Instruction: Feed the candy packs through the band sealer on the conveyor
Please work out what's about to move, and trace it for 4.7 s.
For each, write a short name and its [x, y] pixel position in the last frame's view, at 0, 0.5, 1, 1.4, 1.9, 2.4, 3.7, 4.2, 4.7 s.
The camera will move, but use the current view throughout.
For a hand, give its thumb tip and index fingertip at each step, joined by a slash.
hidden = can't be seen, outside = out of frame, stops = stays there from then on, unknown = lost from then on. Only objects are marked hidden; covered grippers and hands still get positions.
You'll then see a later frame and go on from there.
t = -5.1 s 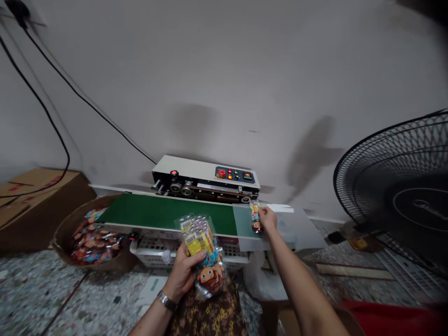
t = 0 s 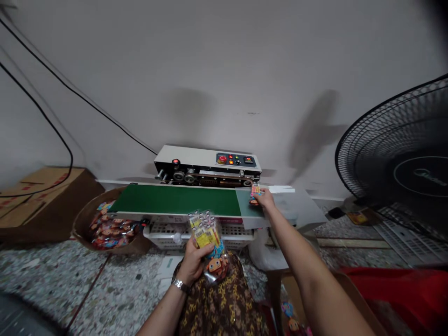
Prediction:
bunch of candy packs: [209, 245] [208, 249] [210, 246] [208, 237] [203, 238] [192, 242] [209, 232] stops
pink candy pack: [255, 195] [241, 196] [223, 197] [204, 198] [204, 198] hidden hidden hidden hidden
yellow and blue candy pack: hidden hidden hidden hidden hidden [205, 221] [226, 200] stops
yellow and blue candy pack: hidden hidden hidden hidden hidden hidden hidden [223, 218] [259, 200]
left hand: [213, 246]/[209, 234] [214, 246]/[209, 234] [216, 246]/[212, 234] [214, 238]/[210, 225] [210, 239]/[204, 224] [199, 240]/[194, 224] [215, 231]/[210, 220] [217, 229]/[210, 218] [216, 233]/[210, 224]

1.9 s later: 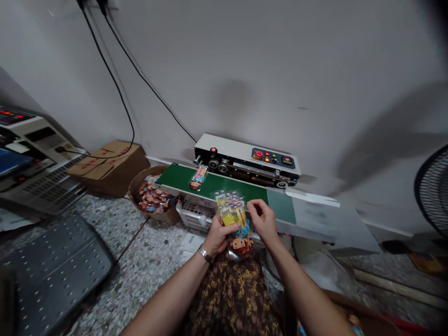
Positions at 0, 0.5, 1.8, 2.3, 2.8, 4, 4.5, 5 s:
bunch of candy packs: [234, 224] [224, 225] [240, 220] [239, 218] [239, 220] [238, 217] [235, 215] [234, 214]
yellow and blue candy pack: hidden [237, 209] [259, 194] [259, 194] [259, 194] hidden hidden hidden
yellow and blue candy pack: hidden hidden hidden [254, 211] [295, 204] [203, 180] [203, 180] hidden
left hand: [241, 227]/[236, 212] [232, 225]/[227, 210] [247, 221]/[241, 209] [248, 220]/[242, 208] [246, 224]/[240, 214] [245, 224]/[238, 209] [240, 224]/[236, 207] [239, 225]/[235, 208]
right hand: [250, 206]/[248, 207] [245, 207]/[244, 206] [268, 201]/[266, 198] [259, 207]/[258, 205] [299, 198]/[303, 198] [259, 197]/[256, 191] [249, 208]/[246, 197] [249, 210]/[245, 202]

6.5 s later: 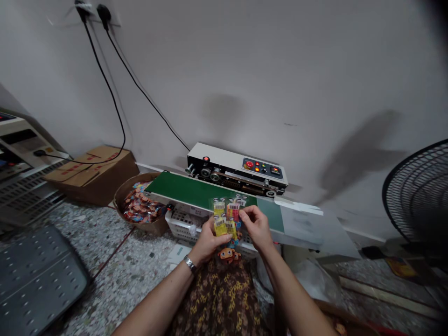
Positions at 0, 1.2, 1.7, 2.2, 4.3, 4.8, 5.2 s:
bunch of candy packs: [228, 228] [231, 233] [230, 234] [232, 228] [219, 232] [144, 239] [171, 234]
yellow and blue candy pack: hidden [282, 210] [269, 209] [241, 197] hidden hidden hidden
left hand: [233, 238]/[228, 219] [235, 240]/[230, 226] [236, 238]/[230, 224] [237, 234]/[231, 219] [219, 234]/[217, 220] [144, 245]/[149, 229] unknown
right hand: [242, 213]/[242, 216] [286, 209]/[290, 209] [274, 208]/[279, 204] [252, 211]/[250, 208] [219, 240]/[231, 218] unknown

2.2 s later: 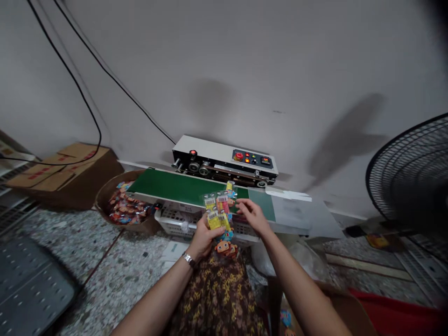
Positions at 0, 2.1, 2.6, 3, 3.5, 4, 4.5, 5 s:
bunch of candy packs: [221, 224] [205, 231] [119, 249] [150, 239] [187, 229] [240, 236] [231, 235] [233, 225]
yellow and blue candy pack: hidden hidden hidden hidden [203, 217] [282, 202] [257, 198] [217, 190]
left hand: [226, 230]/[219, 214] [203, 235]/[202, 219] [119, 257]/[126, 236] unknown
right hand: [241, 205]/[238, 202] [206, 240]/[217, 214] unknown

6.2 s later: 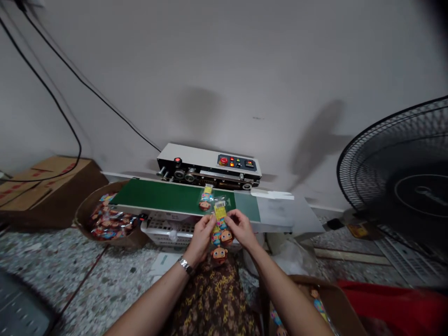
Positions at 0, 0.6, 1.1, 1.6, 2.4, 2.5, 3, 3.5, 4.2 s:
yellow and blue candy pack: [223, 223] [252, 203] [242, 202] [198, 197] [198, 197] hidden hidden hidden hidden
yellow and blue candy pack: [217, 245] [213, 231] [210, 232] [214, 223] [195, 234] [194, 233] [235, 212] [250, 203] [206, 198]
left hand: [216, 219]/[218, 221] [215, 222]/[216, 217] [210, 219]/[211, 218] [213, 215]/[213, 214] [202, 223]/[200, 226] [200, 221]/[199, 221] [196, 214]/[195, 208] [204, 258]/[210, 249] [214, 258]/[212, 247]
right hand: [227, 219]/[228, 219] [256, 200]/[255, 201] [249, 197]/[250, 196] [214, 226]/[217, 214] [205, 223]/[196, 214] [204, 223]/[199, 208] [240, 211]/[243, 205] [252, 200]/[253, 197] [341, 305]/[340, 300]

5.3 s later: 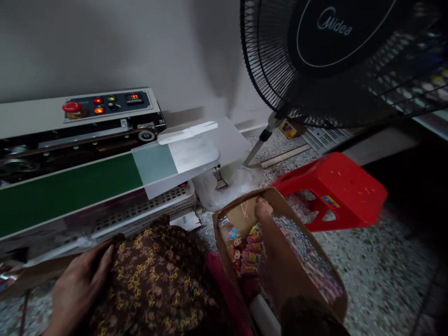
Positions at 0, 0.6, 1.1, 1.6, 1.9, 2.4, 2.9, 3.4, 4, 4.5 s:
yellow and blue candy pack: hidden [271, 204] [215, 231] outside outside outside outside outside [147, 161] hidden
left hand: [112, 253]/[113, 247] [113, 252]/[113, 245] [163, 245]/[178, 230] outside unknown
right hand: [261, 204]/[262, 201] [258, 203]/[260, 203] [218, 241]/[213, 237] unknown

